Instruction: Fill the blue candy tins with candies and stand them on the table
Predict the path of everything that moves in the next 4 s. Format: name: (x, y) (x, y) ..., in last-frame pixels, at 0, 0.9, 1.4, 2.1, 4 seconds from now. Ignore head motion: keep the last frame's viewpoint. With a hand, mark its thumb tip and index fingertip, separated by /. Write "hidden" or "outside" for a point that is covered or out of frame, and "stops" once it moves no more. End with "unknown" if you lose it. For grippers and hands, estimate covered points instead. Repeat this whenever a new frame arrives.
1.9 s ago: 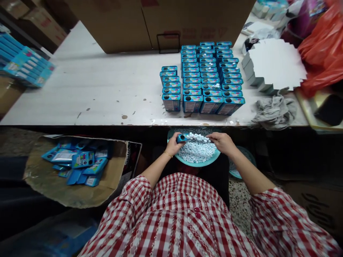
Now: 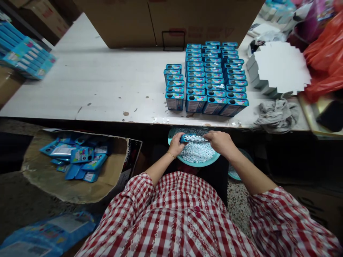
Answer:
metal scoop: (197, 138) (213, 142) (211, 150) (203, 150) (176, 146)
blue candy tin: (186, 138) (176, 124) (177, 108) (175, 85) (177, 80)
row of blue candy tins: (174, 85) (174, 85) (175, 84) (176, 63) (177, 60)
left hand: (187, 143)/(186, 135) (176, 128)/(172, 120) (179, 112)/(166, 95) (177, 88)/(167, 72) (98, 147)/(101, 148)
right hand: (211, 139)/(204, 139) (225, 145)/(220, 143) (220, 153)/(215, 152) (212, 152)/(208, 152) (182, 149)/(184, 148)

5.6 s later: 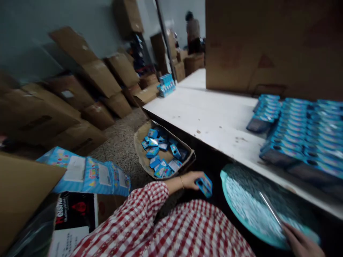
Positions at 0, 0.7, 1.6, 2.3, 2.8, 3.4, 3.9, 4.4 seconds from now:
metal scoop: (271, 210) (258, 205) (269, 196) (278, 214) (259, 200) (269, 191) (287, 216) (256, 199)
blue candy tin: (205, 185) (230, 181) (251, 187) (240, 180) (241, 177) (252, 186) (247, 181) (241, 177)
left hand: (199, 189)/(205, 181) (229, 170)/(226, 171) (253, 194)/(253, 185) (243, 178)/(238, 173) (242, 175)/(237, 170) (251, 193)/(252, 183) (246, 186)/(244, 176) (241, 176)/(238, 171)
right hand: (281, 223)/(277, 219) (265, 210)/(258, 206) (290, 208)/(278, 202) (301, 230)/(288, 225) (269, 209)/(262, 202) (290, 202)/(279, 201) (316, 233)/(301, 227) (265, 206)/(259, 202)

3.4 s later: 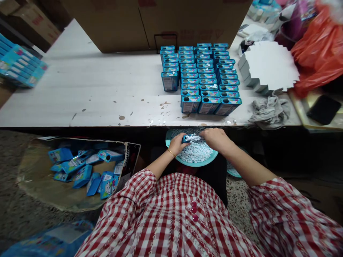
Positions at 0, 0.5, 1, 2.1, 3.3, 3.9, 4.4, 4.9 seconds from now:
metal scoop: (196, 136) (209, 143) (195, 143) (203, 139) (195, 138) (206, 145) (195, 142) (196, 139)
blue candy tin: (188, 138) (183, 138) (179, 138) (186, 139) (186, 139) (181, 138) (178, 137) (186, 140)
left hand: (189, 144)/(187, 136) (184, 141)/(181, 135) (178, 137)/(176, 133) (187, 143)/(183, 136) (188, 144)/(186, 136) (182, 143)/(179, 136) (178, 138)/(174, 134) (187, 145)/(185, 137)
right hand: (206, 136)/(202, 138) (221, 143)/(216, 144) (200, 144)/(197, 144) (218, 140)/(214, 142) (207, 137)/(201, 139) (217, 145)/(213, 146) (200, 144)/(197, 143) (206, 139)/(202, 140)

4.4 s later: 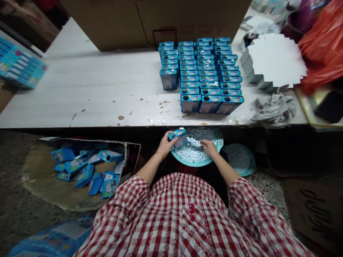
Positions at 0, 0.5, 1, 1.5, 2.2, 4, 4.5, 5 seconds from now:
metal scoop: (195, 142) (196, 139) (199, 138) (210, 141) (206, 149) (196, 144) (199, 139) (197, 140)
blue candy tin: (178, 137) (185, 140) (185, 141) (178, 140) (168, 95) (172, 84) stops
blue candy tin: hidden hidden hidden hidden hidden hidden (170, 144) (188, 140)
left hand: (177, 138)/(174, 133) (188, 145)/(185, 137) (187, 145)/(185, 138) (175, 145)/(177, 137) (169, 97)/(165, 88) unknown
right hand: (201, 144)/(198, 143) (206, 140)/(202, 140) (213, 138)/(210, 139) (218, 142)/(215, 142) (215, 150)/(210, 150) (197, 146)/(193, 144) (207, 143)/(202, 141) (209, 140)/(203, 141)

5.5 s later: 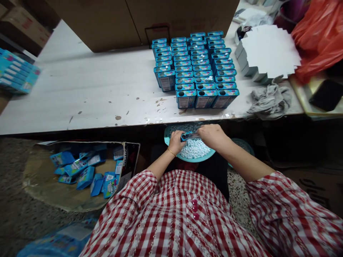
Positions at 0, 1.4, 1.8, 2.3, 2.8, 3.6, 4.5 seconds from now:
blue candy tin: (186, 136) (187, 137) (183, 135) (184, 139) (179, 134) (184, 135) (173, 135)
left hand: (184, 141)/(186, 134) (186, 142)/(187, 133) (183, 140)/(182, 132) (183, 136)/(180, 133) (180, 139)/(178, 131) (184, 140)/(184, 132) (174, 137)/(171, 131)
right hand: (202, 133)/(201, 136) (206, 136)/(201, 138) (214, 134)/(210, 136) (194, 140)/(191, 140) (207, 134)/(202, 133) (204, 131)/(201, 134) (201, 137)/(198, 136)

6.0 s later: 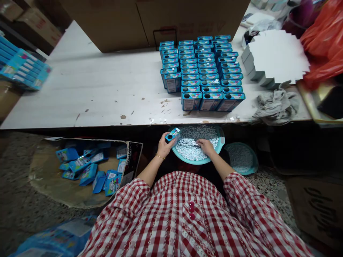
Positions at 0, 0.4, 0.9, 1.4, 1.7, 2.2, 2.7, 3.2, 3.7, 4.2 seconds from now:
metal scoop: (191, 144) (196, 138) (196, 140) (203, 145) (203, 146) (198, 147) (203, 144) (208, 140) (202, 144) (193, 140)
blue candy tin: (173, 136) (183, 137) (187, 138) (177, 138) (169, 127) (172, 89) stops
blue candy tin: hidden hidden hidden hidden hidden hidden (127, 164) (114, 159) (168, 168) (171, 146)
left hand: (175, 139)/(171, 133) (183, 142)/(182, 134) (185, 143)/(185, 134) (176, 145)/(181, 137) (170, 131)/(165, 122) (155, 92)/(142, 80) (124, 163)/(118, 163) (110, 165)/(100, 156) (169, 174)/(165, 165) (171, 148)/(168, 140)
right hand: (198, 143)/(196, 143) (206, 138)/(201, 138) (208, 139)/(203, 140) (214, 145)/(208, 146) (212, 146)/(207, 146) (209, 147)/(204, 147) unknown

